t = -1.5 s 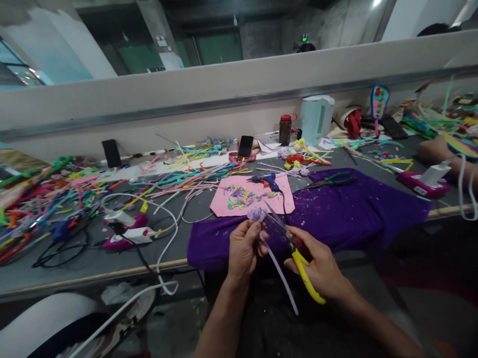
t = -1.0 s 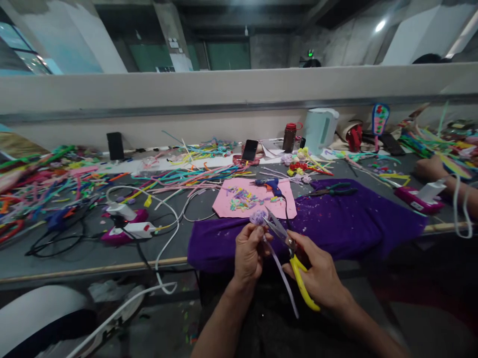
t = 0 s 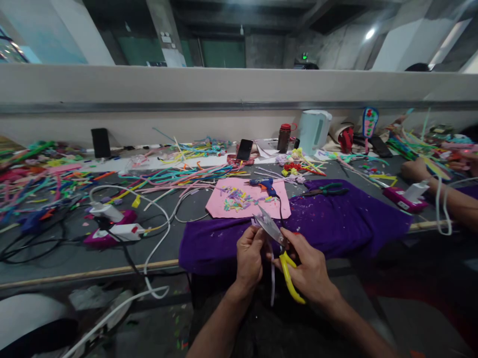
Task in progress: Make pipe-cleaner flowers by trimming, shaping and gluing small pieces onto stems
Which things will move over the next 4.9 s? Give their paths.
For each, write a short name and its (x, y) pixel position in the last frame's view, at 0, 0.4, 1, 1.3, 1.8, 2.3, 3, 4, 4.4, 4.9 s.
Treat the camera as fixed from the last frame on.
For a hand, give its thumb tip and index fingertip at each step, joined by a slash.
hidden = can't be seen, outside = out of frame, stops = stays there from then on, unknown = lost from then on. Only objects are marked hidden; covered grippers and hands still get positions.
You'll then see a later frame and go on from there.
lavender pipe-cleaner flower with stem: (256, 223) (256, 223) (255, 224) (254, 224) (254, 224) (255, 224) (254, 224) (245, 221) (242, 222) (241, 222)
left hand: (266, 230)/(267, 231) (266, 229)/(268, 230) (266, 229)/(267, 232) (265, 230)/(266, 233) (264, 230)/(266, 234) (265, 230)/(267, 234) (265, 230)/(266, 234) (251, 229)/(252, 232) (251, 231)/(249, 235) (251, 230)/(248, 234)

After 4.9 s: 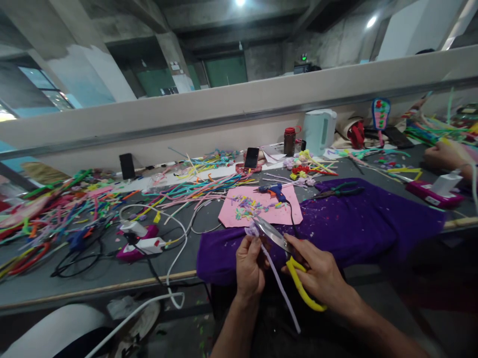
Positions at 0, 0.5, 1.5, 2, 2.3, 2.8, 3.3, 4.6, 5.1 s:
lavender pipe-cleaner flower with stem: (252, 231) (251, 228) (248, 219) (253, 222) (254, 225) stops
left hand: (261, 238)/(259, 242) (257, 237)/(258, 240) (259, 224)/(256, 225) (266, 229)/(263, 226) (268, 229)/(265, 228) stops

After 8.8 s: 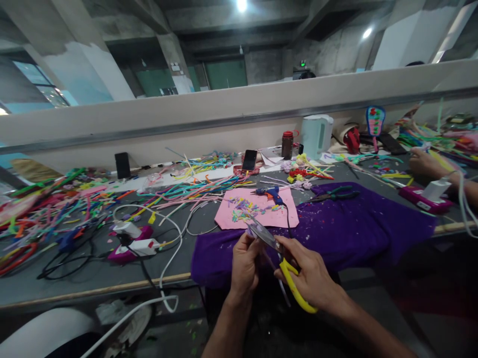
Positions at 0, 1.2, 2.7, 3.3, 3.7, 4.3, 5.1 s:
lavender pipe-cleaner flower with stem: (252, 231) (250, 232) (250, 233) (251, 232) (255, 234) (277, 232) (294, 233)
scissors with yellow and red handles: (282, 258) (282, 258) (283, 261) (287, 261) (300, 259) (336, 216) (336, 215)
left hand: (264, 238)/(260, 238) (260, 237)/(257, 240) (259, 240)/(257, 242) (258, 242)/(257, 243) (256, 245)/(257, 246) (271, 242)/(274, 243) (286, 240)/(287, 242)
right hand: (280, 271)/(276, 241) (281, 268)/(278, 239) (282, 271)/(280, 242) (287, 272)/(284, 245) (296, 268)/(291, 239) (337, 220)/(333, 205) (300, 257)/(290, 220)

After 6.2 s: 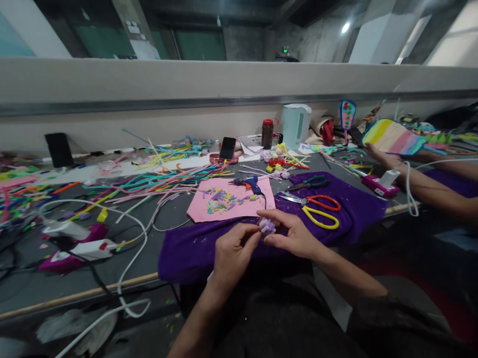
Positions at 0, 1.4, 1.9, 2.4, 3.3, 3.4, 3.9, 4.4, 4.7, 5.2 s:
lavender pipe-cleaner flower with stem: (267, 227) (215, 220) (210, 222) (214, 222) (213, 224) (214, 225) (215, 228) (215, 229) (216, 230) (209, 225)
scissors with yellow and red handles: (308, 205) (308, 207) (318, 209) (303, 239) (257, 257) (254, 257) (251, 255) (250, 254) (250, 253) (265, 247)
left hand: (259, 235)/(261, 233) (218, 230)/(216, 237) (211, 231)/(215, 235) (212, 232)/(219, 238) (215, 234)/(216, 244) (217, 235)/(217, 247) (223, 236)/(221, 248) (223, 233)/(227, 246) (225, 235)/(229, 249) (216, 234)/(217, 238)
right hand: (265, 240)/(258, 215) (314, 210)/(310, 199) (328, 215)/(318, 195) (299, 253)/(287, 225) (258, 272)/(256, 231) (254, 270)/(254, 231) (248, 268)/(250, 229) (251, 263)/(247, 233) (254, 261)/(248, 232) (260, 260)/(260, 226)

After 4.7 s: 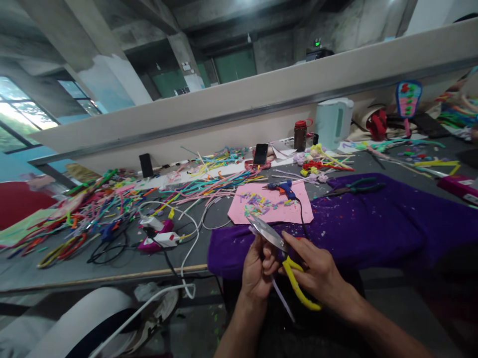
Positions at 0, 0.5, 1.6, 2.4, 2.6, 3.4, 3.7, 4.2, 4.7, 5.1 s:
lavender pipe-cleaner flower with stem: (253, 230) (247, 225) (256, 223) (249, 226) (248, 230) (239, 230) (235, 230) (241, 229) (245, 229) (229, 226)
scissors with yellow and red handles: (287, 257) (302, 252) (340, 225) stops
green-handled pliers: (355, 187) (355, 187) (349, 184) (374, 165) (346, 208) (271, 254) (278, 263) (267, 281) (258, 279) (243, 274)
left hand: (262, 235)/(266, 250) (253, 234)/(255, 238) (260, 235)/(259, 238) (254, 236)/(255, 238) (252, 240)/(254, 243) (241, 239)/(246, 240) (237, 239)/(242, 240) (246, 237)/(250, 238) (248, 241)/(252, 242) (233, 237)/(235, 238)
right hand: (291, 265)/(284, 235) (297, 265)/(296, 230) (363, 187)/(347, 179) (374, 174)/(371, 170) (350, 218)/(340, 212) (293, 255)/(283, 245) (286, 268)/(296, 266) (280, 283)/(287, 283) (274, 283)/(277, 281) (268, 308)/(264, 291)

